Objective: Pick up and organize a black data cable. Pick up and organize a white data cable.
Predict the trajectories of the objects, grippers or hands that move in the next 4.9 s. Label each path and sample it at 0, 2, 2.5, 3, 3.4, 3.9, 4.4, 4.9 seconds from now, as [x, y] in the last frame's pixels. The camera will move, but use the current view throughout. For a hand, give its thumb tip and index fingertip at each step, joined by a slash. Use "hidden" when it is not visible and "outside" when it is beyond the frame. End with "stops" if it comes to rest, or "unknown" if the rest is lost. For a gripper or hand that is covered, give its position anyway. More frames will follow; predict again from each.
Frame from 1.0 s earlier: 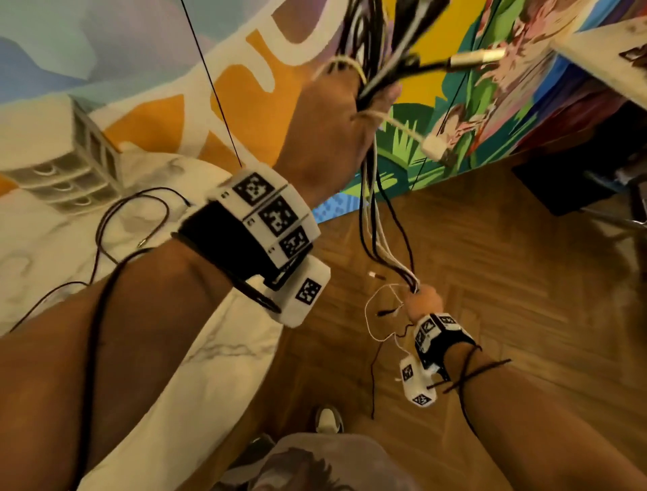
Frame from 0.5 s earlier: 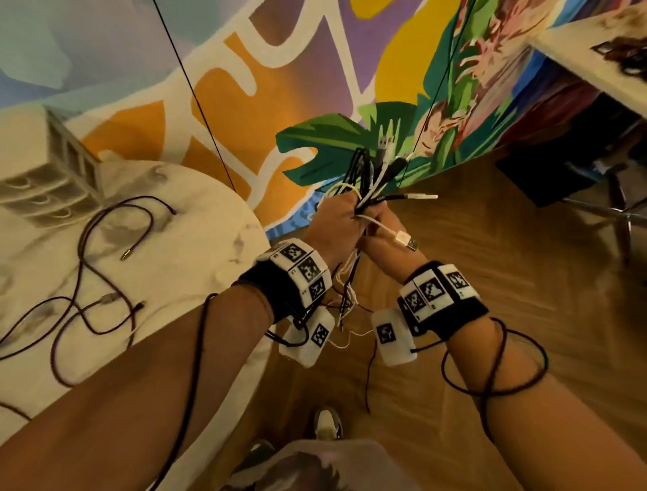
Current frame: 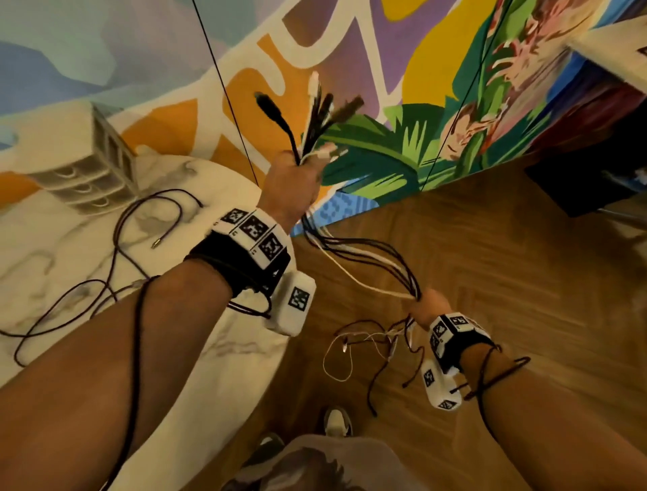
bundle of black and white cables: [339, 243] [326, 318] [312, 334] [296, 363] [292, 317] [267, 336] [245, 341] [232, 347]
white data cable: [161, 309] [161, 309] [161, 309] [161, 309] [161, 309] [150, 311] [114, 323] [105, 330]
left hand: [337, 146]/[325, 170] [370, 233]/[370, 230] [344, 244]/[337, 243] [300, 248]/[285, 265] [190, 361]/[173, 352] [195, 359]/[186, 357] [209, 341]/[209, 341] [205, 336]/[210, 334]

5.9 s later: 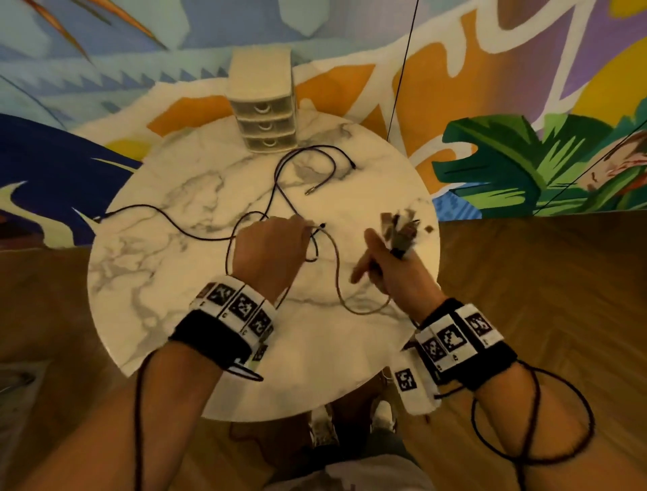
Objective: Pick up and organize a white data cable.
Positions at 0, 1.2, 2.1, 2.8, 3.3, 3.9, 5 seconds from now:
bundle of black and white cables: [401, 241] [488, 251] [516, 267] [612, 315] outside [592, 280] [618, 244]
white data cable: [336, 258] [365, 229] [403, 291] [582, 266] hidden hidden hidden
left hand: [309, 223]/[296, 231] [234, 271]/[237, 280] [400, 345]/[383, 378] [562, 275]/[560, 283] [605, 331]/[599, 295] outside outside/[630, 245]
right hand: [368, 229]/[356, 272] [515, 174]/[478, 169] [545, 183]/[499, 204] [614, 230]/[562, 250] outside/[616, 257] [531, 289]/[563, 310] [558, 270]/[579, 278]

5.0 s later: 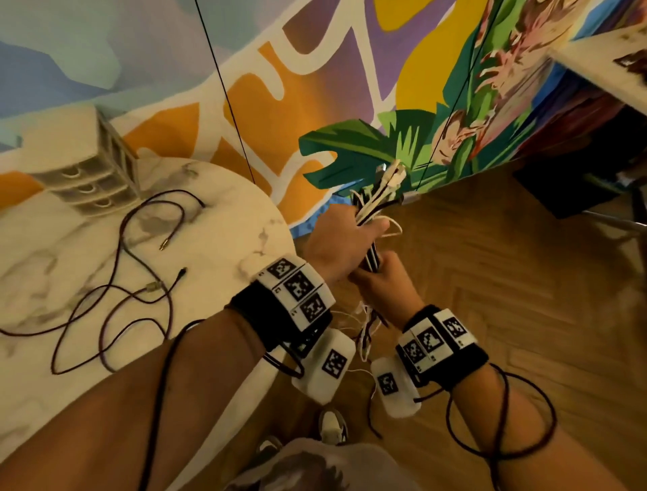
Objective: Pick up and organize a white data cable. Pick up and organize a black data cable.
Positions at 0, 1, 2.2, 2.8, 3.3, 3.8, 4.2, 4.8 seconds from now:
bundle of black and white cables: [370, 238] [351, 220] [359, 248] [336, 283] [334, 323] [312, 300] [291, 320] [251, 320]
black data cable: [55, 366] [55, 366] [55, 366] [55, 366] [55, 366] [36, 369] [21, 377] [33, 387]
left hand: [390, 215]/[373, 238] [369, 188]/[364, 199] [363, 270]/[361, 250] [362, 205]/[345, 194] [352, 242]/[347, 247] [186, 343]/[192, 333] [222, 344]/[221, 344] [228, 314]/[231, 316]
right hand: [345, 270]/[352, 275] [340, 285]/[349, 247] [325, 239]/[313, 246] [308, 232]/[291, 231] [323, 273]/[318, 266] [289, 270]/[266, 274] [269, 299]/[246, 308] [231, 331]/[224, 346]

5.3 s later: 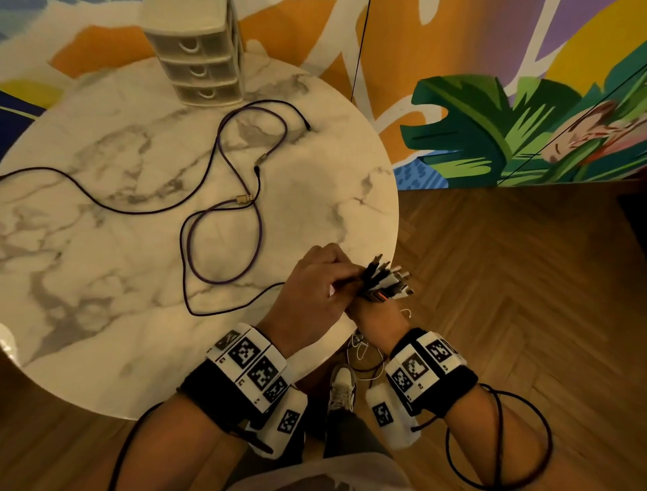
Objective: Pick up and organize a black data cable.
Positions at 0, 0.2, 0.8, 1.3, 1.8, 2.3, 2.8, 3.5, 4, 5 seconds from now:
bundle of black and white cables: [376, 286] [384, 288] [403, 252] [397, 256] [438, 266] [511, 312] [616, 355] [575, 306] [512, 260] [567, 164]
black data cable: [186, 294] [199, 294] [265, 237] [332, 253] [318, 205] [528, 359] hidden hidden hidden hidden
left hand: [362, 277]/[372, 273] [351, 289]/[357, 252] [206, 207]/[203, 217] [295, 257]/[293, 258] [209, 209]/[215, 249] [464, 321]/[466, 276] [396, 328]/[397, 312] [642, 269]/[636, 299] outside/[621, 202] outside
right hand: [342, 294]/[345, 303] [366, 256]/[349, 280] [397, 202]/[399, 255] [382, 211]/[348, 211] [457, 207]/[410, 207] [510, 259]/[460, 274] [643, 290]/[572, 313] [501, 312]/[504, 320] [476, 309]/[493, 334] [492, 248]/[508, 268]

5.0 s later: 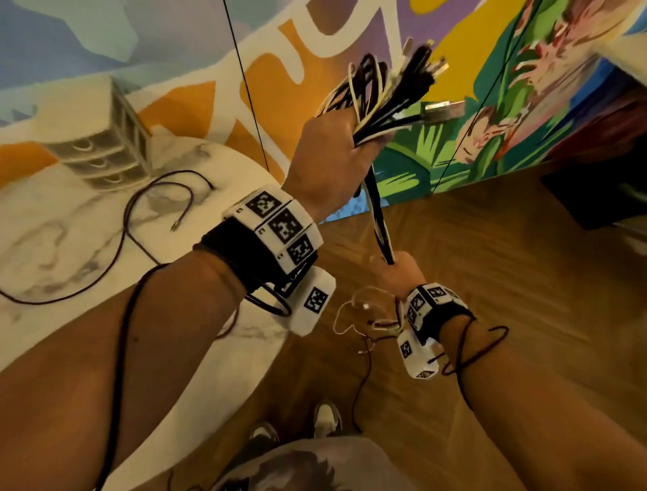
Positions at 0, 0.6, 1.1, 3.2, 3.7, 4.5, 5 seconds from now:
bundle of black and white cables: [371, 182] [345, 151] [340, 141] [320, 302] [315, 279] [300, 285] [300, 290]
dark braided cable with metal plugs: [147, 251] [147, 251] [147, 251] [147, 251] [178, 300] [164, 289] [164, 296]
left hand: [386, 125]/[370, 142] [347, 112]/[338, 109] [338, 102]/[333, 96] [357, 217]/[355, 209] [224, 373]/[227, 362] [255, 308]/[249, 304] [253, 312]/[253, 309]
right hand: [372, 258]/[384, 273] [404, 187]/[399, 203] [420, 159]/[411, 168] [302, 253]/[304, 249] [294, 259]/[304, 292] [280, 274]/[277, 305] [283, 276]/[280, 308]

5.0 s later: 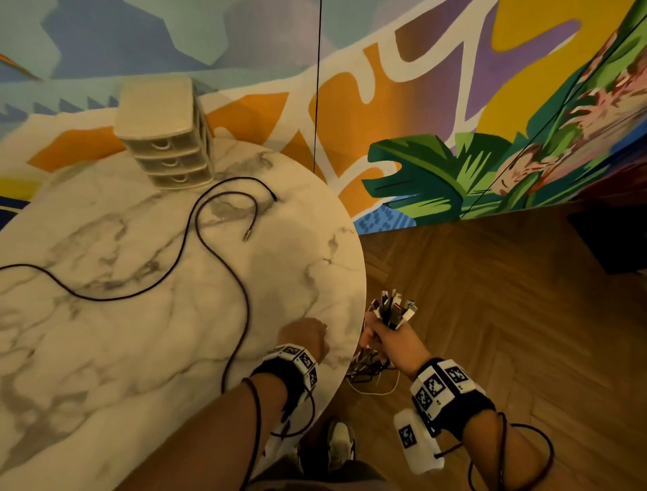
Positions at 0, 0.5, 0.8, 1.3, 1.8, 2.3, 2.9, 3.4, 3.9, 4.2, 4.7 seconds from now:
bundle of black and white cables: [386, 324] [372, 332] [371, 324] [408, 320] [386, 303] [441, 301] [510, 324] [527, 328] [516, 314] [516, 293] [460, 257]
dark braided cable with metal plugs: [248, 314] [244, 326] [257, 323] [288, 322] [257, 320] [343, 301] [464, 350] [560, 324] hidden hidden hidden
left hand: [321, 335]/[317, 331] [350, 317]/[345, 316] [358, 311]/[364, 307] [322, 375]/[318, 372] [356, 284]/[345, 291] [242, 293]/[238, 305] [368, 428]/[375, 400] [469, 294]/[478, 301] [553, 326]/[511, 293] [531, 275]/[547, 288] [558, 190]/[528, 208]
right hand: [366, 306]/[366, 341] [347, 322]/[354, 349] [347, 325]/[351, 339] [404, 280]/[405, 313] [360, 273]/[352, 300] [448, 259]/[428, 286] [516, 270]/[495, 299] [531, 268]/[496, 293] [512, 262]/[492, 290] [525, 281]/[488, 274] [441, 308]/[459, 327]

